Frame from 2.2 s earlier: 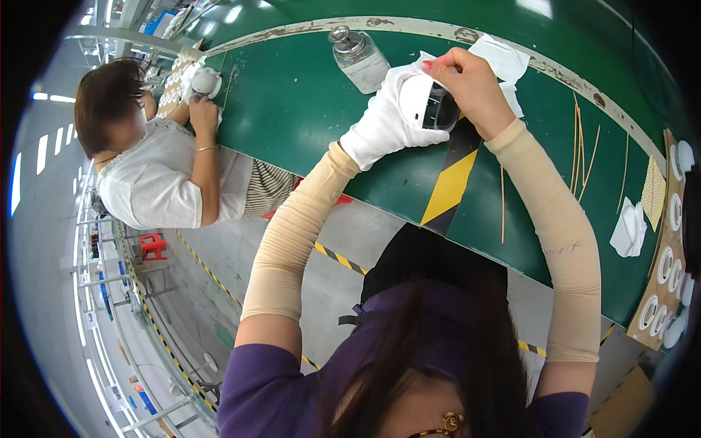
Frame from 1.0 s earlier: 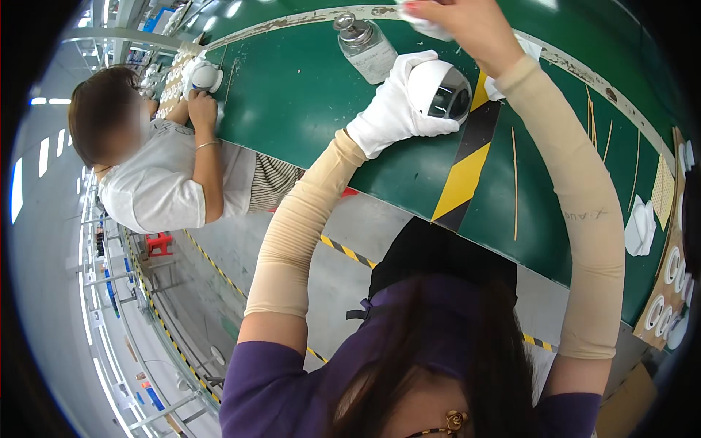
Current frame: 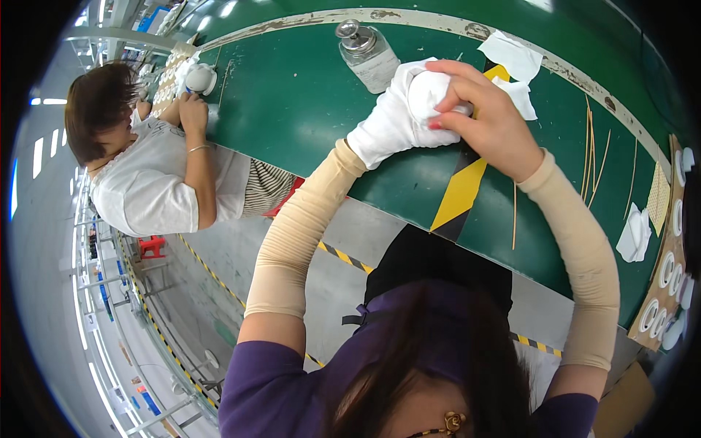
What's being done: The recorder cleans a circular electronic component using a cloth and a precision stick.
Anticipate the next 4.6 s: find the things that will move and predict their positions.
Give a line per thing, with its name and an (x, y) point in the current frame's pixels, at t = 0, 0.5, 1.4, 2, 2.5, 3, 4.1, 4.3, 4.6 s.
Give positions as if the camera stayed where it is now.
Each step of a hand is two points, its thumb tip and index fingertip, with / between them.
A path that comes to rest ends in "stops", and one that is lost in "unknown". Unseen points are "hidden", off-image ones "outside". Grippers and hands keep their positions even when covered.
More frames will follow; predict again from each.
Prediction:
small white cleaning cloth: (451, 107) (440, 101) (451, 76) (440, 84) (480, 30) (353, 18) (452, 92) (438, 93) (440, 112)
right hand: (438, 112)/(449, 110) (429, 99)/(443, 92) (435, 84)/(444, 84) (435, 94)/(445, 90) (470, 19)/(471, 16) (367, 16)/(370, 15) (445, 97)/(450, 91) (444, 94)/(445, 89) (437, 110)/(444, 106)

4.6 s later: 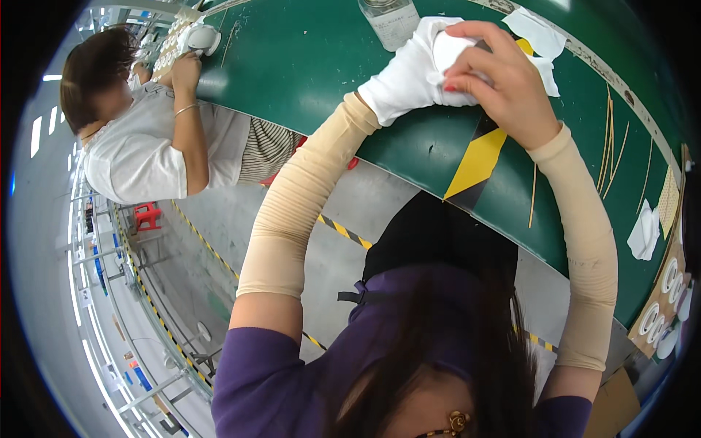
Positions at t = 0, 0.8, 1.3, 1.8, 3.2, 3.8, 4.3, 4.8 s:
small white cleaning cloth: (462, 72) (473, 3) (459, 77) (471, 57) (484, 48) (526, 34) (555, 127) (557, 95)
thin wooden stick: (533, 189) (533, 189) (533, 189) (533, 189) (533, 189) (533, 189) (533, 189) (535, 146)
left hand: (476, 103)/(468, 31) (473, 96)/(462, 31) (475, 98)/(473, 40) (483, 88)/(476, 35) (489, 99)/(486, 42) (485, 96)/(481, 44) (483, 95)/(478, 37) (481, 94)/(475, 37)
right hand: (459, 70)/(466, 67) (480, 8)/(488, 16) (457, 67)/(460, 55) (465, 56)/(473, 49) (471, 59)/(467, 39) (527, 44)/(533, 39) (550, 172)/(538, 160) (552, 134)/(544, 123)

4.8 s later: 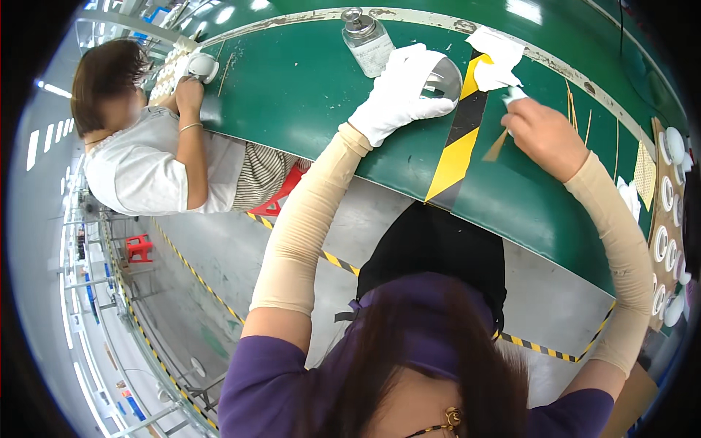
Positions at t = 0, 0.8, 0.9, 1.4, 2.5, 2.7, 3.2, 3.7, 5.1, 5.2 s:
white and black dome-shaped component: (435, 79) (436, 78) (436, 79) (440, 82) (441, 80) (437, 81) (433, 78) (432, 78) (425, 67) (426, 68)
small white cleaning cloth: (515, 96) (443, 124) stops
thin wooden stick: (498, 143) (463, 147) (460, 151) (458, 158) (453, 145) (448, 155) (450, 144) (448, 150) (461, 123) (461, 122)
left hand: (448, 107)/(439, 58) (453, 106)/(437, 58) (453, 107)/(424, 50) (455, 109)/(418, 55) (446, 102)/(416, 53) (450, 104)/(420, 55) (448, 102)/(415, 53) (445, 102)/(417, 48) (436, 84)/(412, 37) (440, 86)/(414, 42)
right hand: (515, 133)/(506, 123) (450, 121)/(453, 112) (450, 124)/(446, 107) (444, 119)/(449, 112) (443, 106)/(449, 103) (437, 115)/(442, 112) (435, 105)/(444, 104) (437, 108)/(445, 109) (437, 82)/(443, 80) (436, 83)/(444, 80)

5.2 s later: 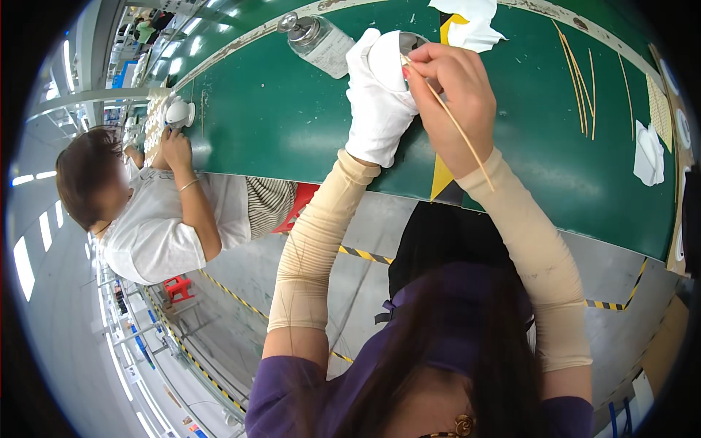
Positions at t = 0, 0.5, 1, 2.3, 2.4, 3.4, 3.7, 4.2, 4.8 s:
white and black dome-shaped component: (400, 61) (404, 67) (407, 74) (408, 76) (407, 75) (407, 76) (409, 76) (406, 75) (413, 81)
thin wooden stick: (455, 122) (461, 141) (468, 135) (462, 140) (461, 145) (493, 89) (471, 137) (474, 104) (495, 87)
left hand: (421, 78)/(377, 36) (427, 81)/(392, 43) (433, 92)/(385, 47) (434, 103)/(386, 47) (435, 103)/(385, 47) (443, 105)/(404, 49) (441, 108)/(391, 49) (439, 105)/(385, 41) (433, 113)/(399, 44)
right hand: (415, 80)/(422, 76) (417, 89)/(427, 87) (423, 94)/(430, 93) (418, 95)/(426, 94) (418, 99)/(425, 98) (424, 64)/(434, 70) (421, 94)/(428, 94) (417, 66)/(427, 67) (439, 65)/(436, 63)

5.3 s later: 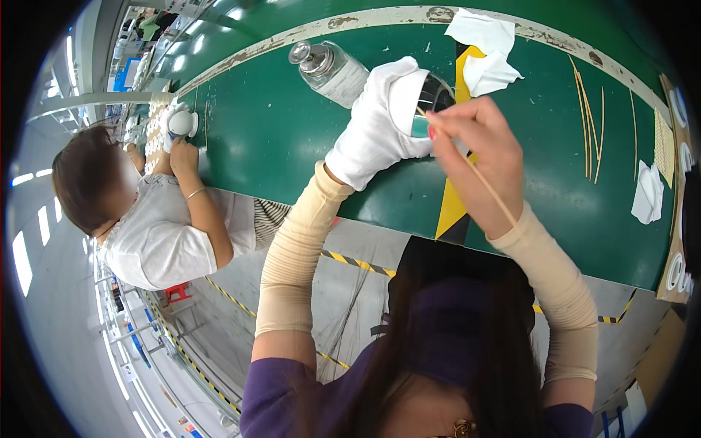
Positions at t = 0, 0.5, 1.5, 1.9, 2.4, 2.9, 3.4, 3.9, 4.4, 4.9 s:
thin wooden stick: (474, 168) (457, 200) (458, 191) (452, 173) (453, 195) (452, 206) (464, 205) (467, 203) (462, 199) (457, 194)
left hand: (435, 140)/(414, 68) (439, 132)/(408, 61) (439, 120)/(400, 55) (439, 140)/(396, 72) (436, 142)/(394, 70) (442, 146)/(398, 74) (446, 148)/(406, 78) (444, 140)/(438, 88) (441, 137)/(419, 75) (436, 131)/(401, 63)
right hand: (438, 132)/(433, 118) (429, 147)/(424, 134) (429, 133)/(424, 123) (426, 128)/(419, 118) (426, 140)/(418, 131) (427, 145)/(419, 137) (435, 146)/(428, 140) (436, 148)/(435, 143) (430, 138)/(427, 132) (424, 133)/(419, 124)

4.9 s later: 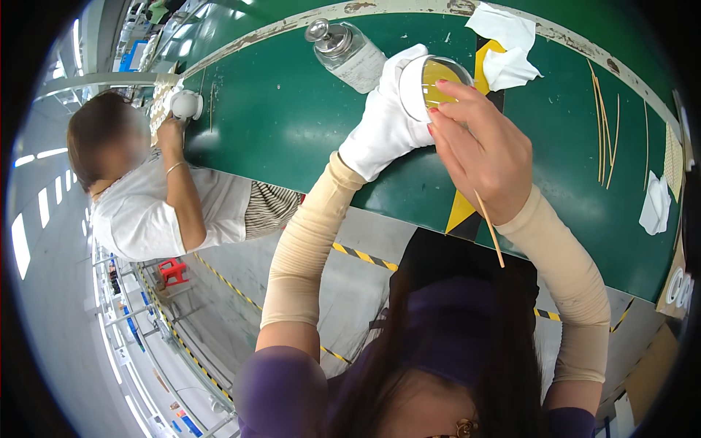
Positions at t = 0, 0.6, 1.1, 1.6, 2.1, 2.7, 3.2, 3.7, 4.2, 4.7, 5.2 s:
white and black dome-shaped component: (435, 89) (438, 97) (437, 93) (437, 99) (436, 97) (443, 92) (440, 82) (447, 91) stops
small white cleaning cloth: (467, 148) (467, 148) (467, 148) (467, 148) (467, 148) (484, 96) (424, 82) outside (325, 25) (339, 22) (449, 53)
thin wooden stick: (475, 191) (521, 112) (517, 142) (544, 80) (547, 146) (531, 150) stops
left hand: (454, 125)/(422, 52) (462, 140)/(427, 59) (463, 145)/(428, 57) (446, 156)/(426, 56) (450, 150)/(421, 53) (455, 132)/(434, 49) (459, 132)/(453, 65) (462, 135)/(438, 46) (466, 144)/(448, 45) (464, 139)/(442, 51) (460, 138)/(461, 70)
right hand: (444, 125)/(440, 115) (454, 89)/(461, 88) (461, 96)/(463, 90) (489, 65)/(481, 70) (544, 101)/(534, 83) (512, 116)/(518, 110) (434, 104)/(449, 95) outside (321, 29)/(326, 19) (338, 29)/(334, 19) (425, 69)/(426, 61)

